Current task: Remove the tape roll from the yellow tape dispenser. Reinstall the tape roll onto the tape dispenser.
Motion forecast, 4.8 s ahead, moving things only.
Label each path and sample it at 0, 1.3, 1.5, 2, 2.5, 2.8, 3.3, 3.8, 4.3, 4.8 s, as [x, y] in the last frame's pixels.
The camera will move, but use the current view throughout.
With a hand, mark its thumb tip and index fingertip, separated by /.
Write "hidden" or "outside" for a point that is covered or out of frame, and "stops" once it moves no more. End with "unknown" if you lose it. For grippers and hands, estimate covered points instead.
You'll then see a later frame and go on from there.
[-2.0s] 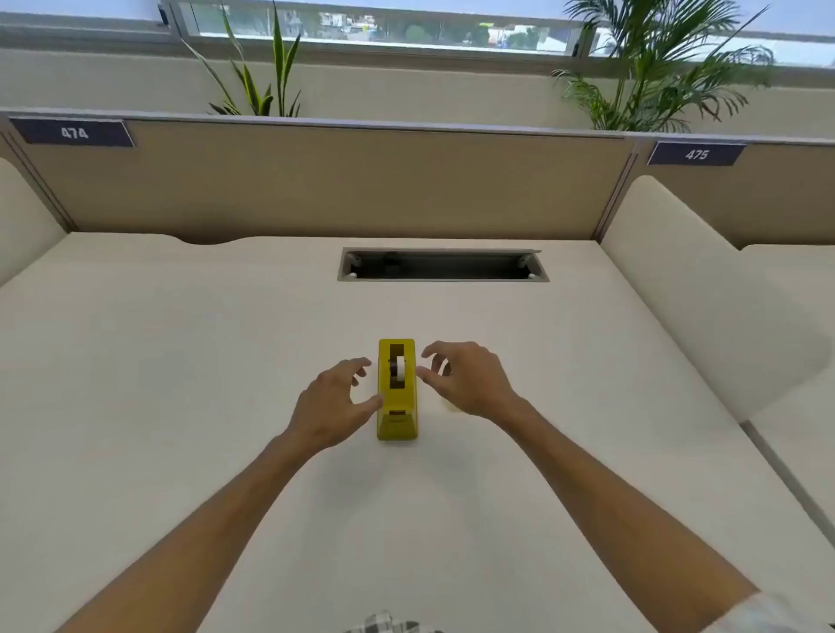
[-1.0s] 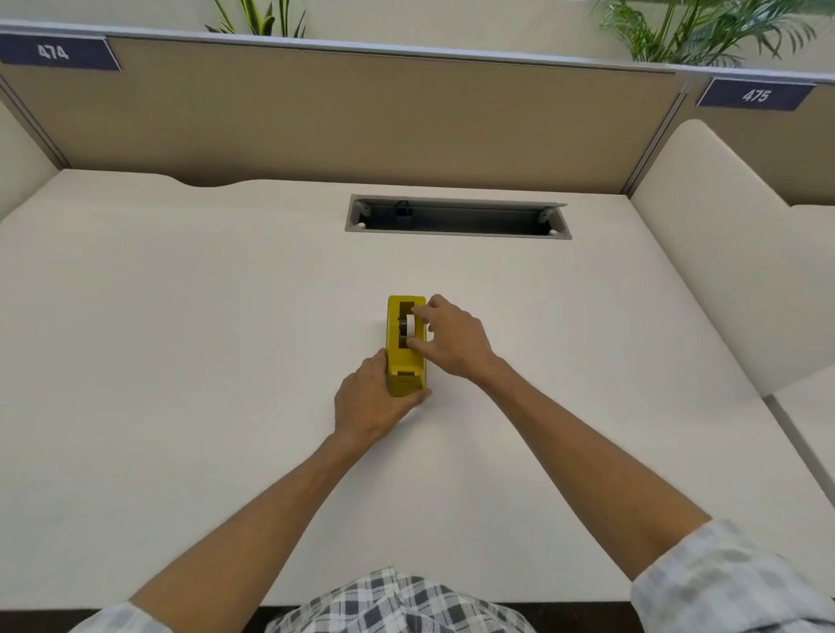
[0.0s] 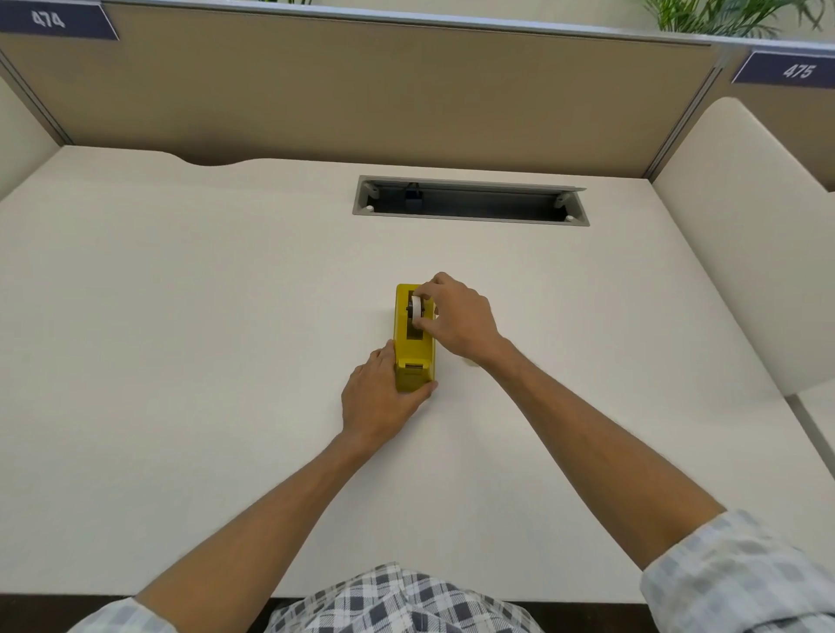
white tape roll: [416, 308] [418, 298] [417, 305] [429, 315] [432, 324] [449, 331] [460, 349] [451, 354] [471, 354] [482, 363]
black dispenser spindle: [410, 309] [411, 298] [408, 306] [417, 311] [421, 321] [412, 316] [410, 317] [411, 322] [412, 323] [423, 327]
left hand: [437, 378]/[399, 343] [386, 366]/[379, 323] [387, 330]/[382, 303] [415, 317]/[418, 301] [415, 321]/[414, 309] [400, 318]/[403, 295] [399, 321]/[405, 299] [400, 325]/[406, 302] [404, 326]/[410, 305] [417, 336]/[425, 312]
right hand: [413, 317]/[416, 293] [413, 309]/[417, 283] [413, 319]/[416, 291] [423, 330]/[424, 299] [425, 338]/[430, 303] [444, 340]/[450, 307] [454, 357]/[461, 312] [442, 358]/[449, 325] [466, 358]/[472, 328] [452, 315]/[442, 328]

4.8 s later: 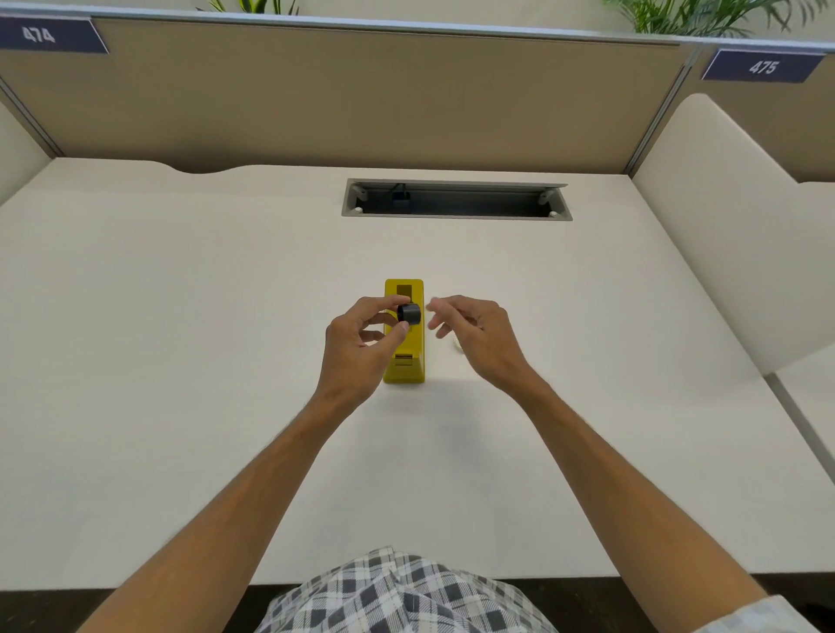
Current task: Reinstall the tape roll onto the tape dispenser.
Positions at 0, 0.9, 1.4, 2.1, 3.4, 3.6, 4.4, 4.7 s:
black dispenser spindle: [408, 313] [413, 318] [408, 324] [412, 322] [423, 315] stops
clear yellowish tape roll: hidden hidden [490, 337] [480, 316] [431, 316] stops
left hand: [404, 323]/[410, 299] [407, 321]/[410, 309] [401, 331]/[405, 310] [402, 327]/[406, 309] [416, 322]/[421, 299] [419, 322]/[420, 299] [440, 341]/[424, 288] [440, 339]/[434, 297]
right hand: [437, 303]/[429, 317] [449, 317]/[448, 297] [488, 353]/[492, 318] [482, 310]/[484, 303] [430, 336]/[437, 291] [424, 336]/[432, 296] [424, 309]/[442, 320] [429, 313]/[445, 322]

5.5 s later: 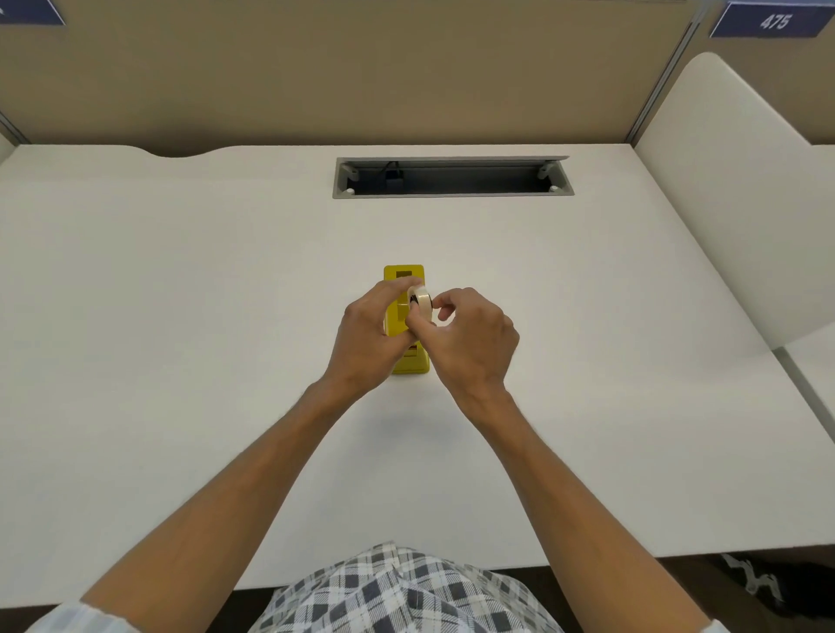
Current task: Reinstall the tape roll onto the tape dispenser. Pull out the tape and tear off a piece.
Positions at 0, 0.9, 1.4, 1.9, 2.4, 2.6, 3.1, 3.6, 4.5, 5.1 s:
black dispenser spindle: [415, 301] [399, 281] [398, 286] hidden hidden hidden hidden hidden [398, 293] [399, 294]
clear yellowish tape roll: [421, 301] [405, 280] [403, 286] [403, 283] [403, 282] [403, 282] [404, 284] [404, 285] [405, 294] [406, 294]
left hand: [420, 323]/[419, 282] [352, 345]/[336, 310] [349, 352]/[331, 318] [350, 352]/[331, 318] [350, 352]/[332, 318] [349, 352]/[331, 318] [349, 352]/[330, 318] [350, 352]/[331, 319] [349, 352]/[331, 319] [397, 305]/[383, 270]
right hand: [418, 303]/[431, 309] [400, 283]/[416, 294] [398, 291]/[413, 303] [401, 283]/[416, 297] [401, 282]/[418, 299] [401, 282]/[418, 299] [401, 284]/[419, 300] [402, 289]/[420, 300] [400, 299]/[403, 279] [410, 306]/[407, 294]

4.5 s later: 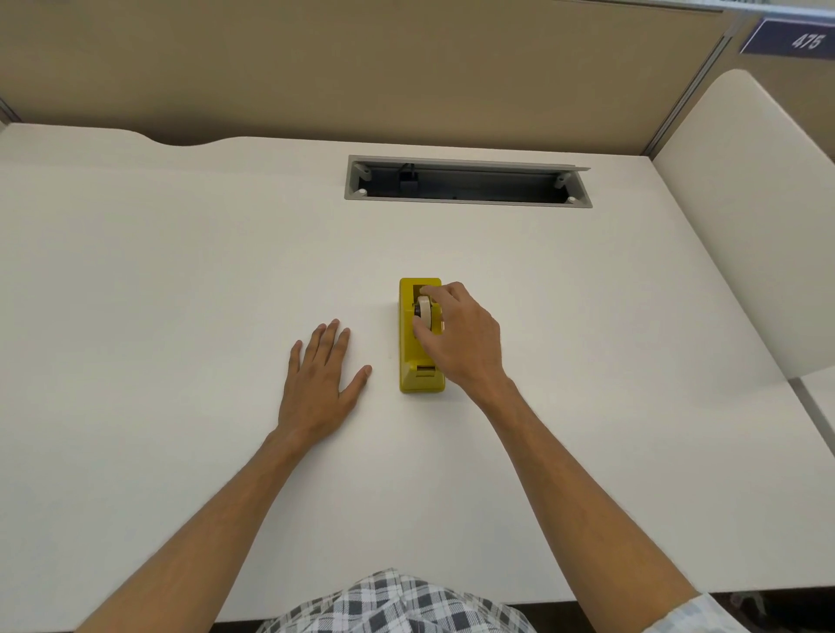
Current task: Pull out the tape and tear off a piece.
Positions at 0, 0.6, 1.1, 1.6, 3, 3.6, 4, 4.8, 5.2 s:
left hand: [362, 367]/[343, 330] [416, 323]/[401, 283] [430, 318]/[428, 291] [429, 318]/[425, 294] [429, 313]/[422, 288] stops
right hand: [419, 316]/[423, 294] [430, 324]/[426, 311] [435, 317]/[429, 302] [436, 322]/[428, 304] stops

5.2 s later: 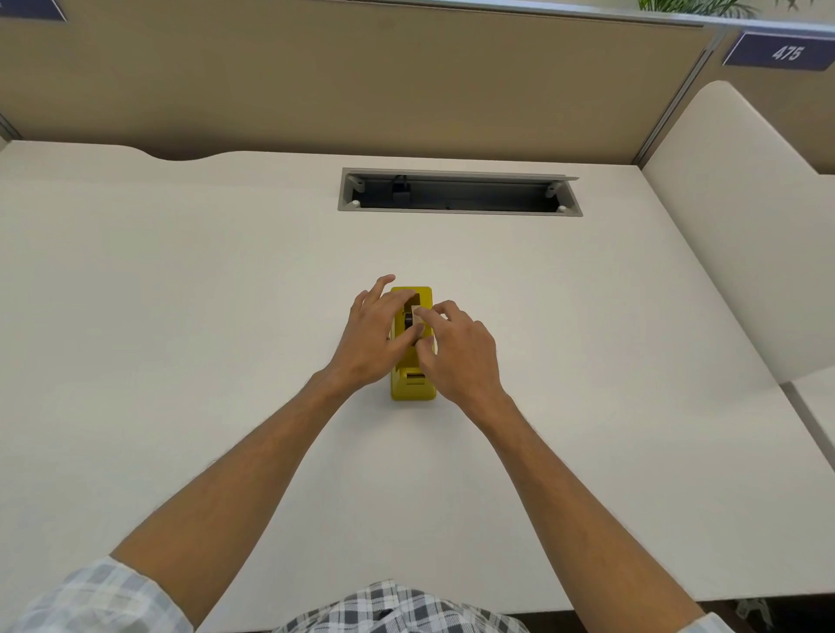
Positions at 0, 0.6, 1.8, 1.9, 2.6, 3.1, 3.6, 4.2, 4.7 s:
right hand: [427, 332]/[418, 310] [427, 332]/[419, 309] [428, 335]/[419, 312] [429, 334]/[420, 312] [429, 336]/[420, 313] [432, 335]/[421, 314] [431, 334]/[421, 312] [424, 322]/[419, 305] [424, 309]/[417, 308]

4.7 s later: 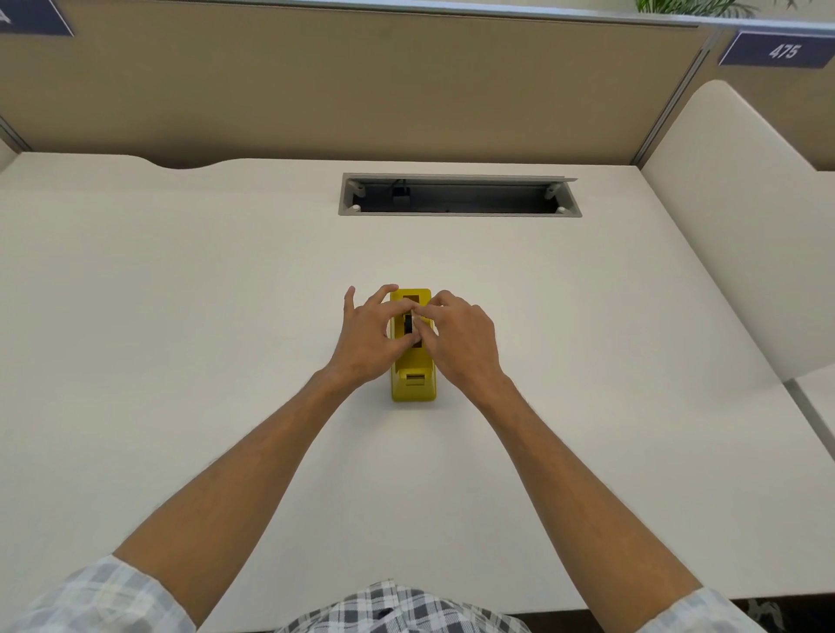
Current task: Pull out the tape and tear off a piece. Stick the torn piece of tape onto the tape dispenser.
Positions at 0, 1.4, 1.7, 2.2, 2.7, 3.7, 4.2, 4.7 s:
left hand: [421, 326]/[421, 304] [423, 324]/[422, 302] [421, 324]/[423, 304] [423, 324]/[424, 303] [423, 323]/[422, 303] [406, 334]/[412, 303] [396, 334]/[408, 297] [397, 332]/[404, 298]
right hand: [422, 311]/[416, 310] [423, 315]/[421, 309] [425, 310]/[420, 314] [422, 313]/[418, 313] [427, 321]/[427, 326] [418, 332]/[417, 336] [418, 353]/[415, 353] [420, 368]/[418, 370]

